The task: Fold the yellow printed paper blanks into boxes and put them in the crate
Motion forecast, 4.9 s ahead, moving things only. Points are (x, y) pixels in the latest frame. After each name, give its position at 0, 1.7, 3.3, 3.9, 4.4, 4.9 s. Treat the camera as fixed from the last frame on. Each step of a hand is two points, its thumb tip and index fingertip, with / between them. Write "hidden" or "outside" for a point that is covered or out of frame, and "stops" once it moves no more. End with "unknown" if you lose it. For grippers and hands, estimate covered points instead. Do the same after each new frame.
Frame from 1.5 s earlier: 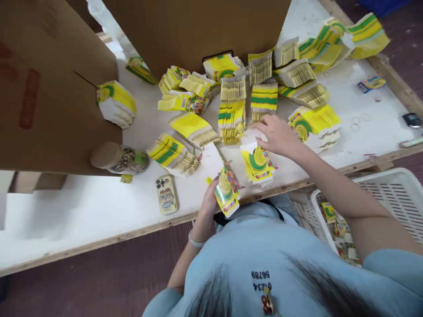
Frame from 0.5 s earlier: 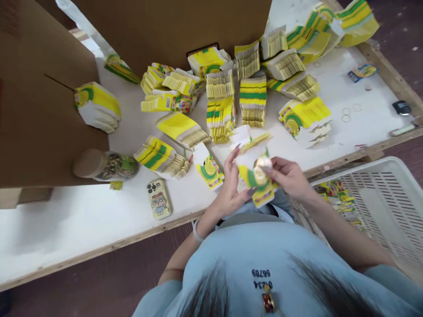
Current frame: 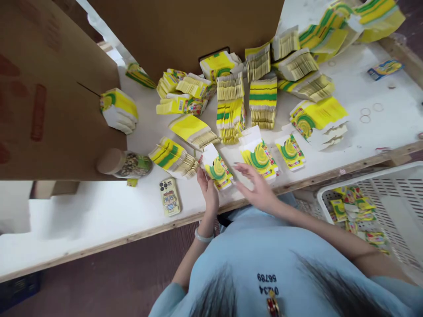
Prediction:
small stack of yellow box blanks: (217, 168) (206, 181) (248, 200) (260, 190) (246, 192) (240, 193)
left hand: (212, 175)/(199, 167) (215, 189)/(203, 174) unknown
right hand: (239, 176)/(239, 162) (227, 185)/(228, 171) (267, 171)/(265, 164) (292, 162)/(289, 160) (301, 122)/(302, 122) (275, 152)/(294, 132)

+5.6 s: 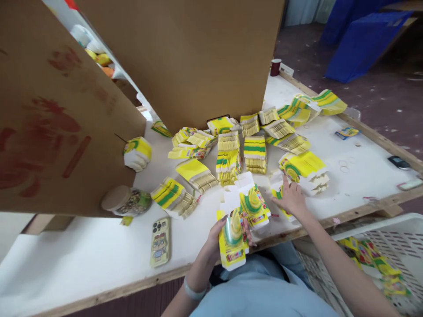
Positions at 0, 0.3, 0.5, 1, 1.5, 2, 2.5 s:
thin bunch of yellow box blanks: (284, 199) (275, 204) stops
small stack of yellow box blanks: (233, 235) (232, 233) (235, 235) (232, 237) (231, 237) (231, 238) (245, 225)
right hand: (274, 196)/(285, 177) (268, 188)/(283, 170) (251, 193)/(247, 170) (244, 204)/(237, 185) (248, 207)/(240, 197) (250, 215)/(241, 209) (284, 187)/(280, 185)

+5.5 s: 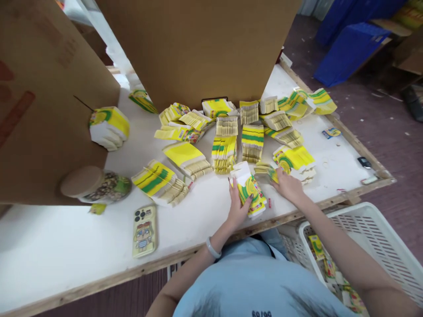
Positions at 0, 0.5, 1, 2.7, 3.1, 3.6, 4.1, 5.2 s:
thin bunch of yellow box blanks: (268, 173) (265, 190) hidden hidden hidden hidden hidden hidden
thick stack of yellow box blanks: (250, 190) (251, 194) (252, 197) (250, 197) (242, 180) stops
yellow printed paper box: hidden hidden hidden (287, 198) (276, 193) (297, 199) (292, 201) (265, 197)
right hand: (274, 182)/(276, 174) (258, 177)/(255, 172) (247, 186)/(246, 183) (297, 190)/(288, 194) (291, 184)/(283, 186) (309, 197)/(291, 184) (288, 198)/(279, 174) (278, 189)/(286, 174)

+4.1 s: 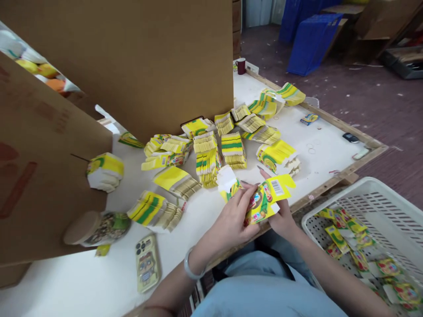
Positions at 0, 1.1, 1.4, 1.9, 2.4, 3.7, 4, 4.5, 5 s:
yellow printed paper box: (264, 200) (239, 203) (247, 193) (241, 204) (252, 222) (264, 294) (257, 281) hidden hidden
yellow printed paper box: hidden hidden hidden hidden hidden hidden hidden (234, 190) (234, 173)
left hand: (256, 222)/(259, 185) (245, 205)/(249, 190) (245, 210)/(243, 178) (247, 203)/(249, 209) (244, 216)/(228, 193) (258, 272)/(258, 251) (238, 257)/(242, 232) (236, 167)/(225, 161) (229, 152)/(229, 153)
right hand: (256, 199)/(249, 177) (248, 192)/(256, 175) (248, 204)/(250, 200) (253, 199)/(261, 185) (259, 211)/(265, 195) (262, 292)/(249, 259) (256, 260)/(238, 245) (311, 226)/(329, 222) unknown

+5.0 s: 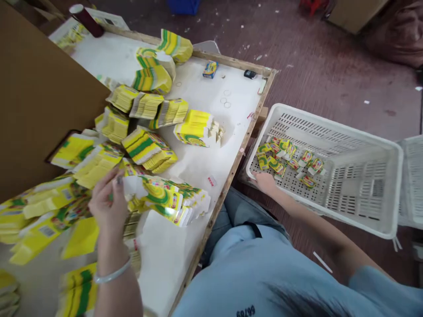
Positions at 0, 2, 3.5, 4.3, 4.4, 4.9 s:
yellow printed paper box: (153, 192) (226, 215) (237, 254) (250, 208) (274, 172) hidden
yellow printed paper box: hidden hidden hidden (163, 214) (167, 207) (150, 203)
left hand: (120, 178)/(129, 174) (241, 235)/(208, 214) (217, 252)/(222, 221) (167, 226)/(169, 212) (158, 200)/(137, 195) (102, 208)/(126, 200)

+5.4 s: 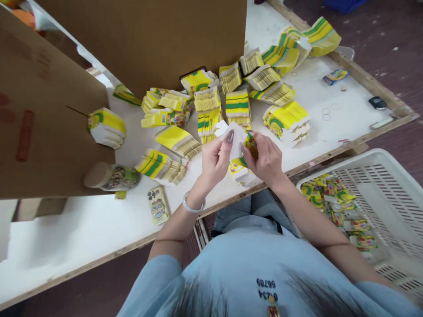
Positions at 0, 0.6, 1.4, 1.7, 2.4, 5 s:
yellow printed paper box: (242, 148) (242, 157) (244, 199) (249, 213) (252, 217) hidden
yellow printed paper box: hidden hidden (233, 149) (233, 149) (233, 149) (255, 202)
left hand: (230, 140)/(234, 149) (252, 171)/(250, 149) (241, 197)/(233, 173) (243, 206)/(245, 189) (249, 201)/(253, 187) (248, 196)/(238, 175)
right hand: (243, 149)/(246, 135) (250, 154)/(242, 158) (251, 187)/(251, 178) (254, 196)/(251, 194) (253, 212)/(247, 195) (259, 193)/(262, 183)

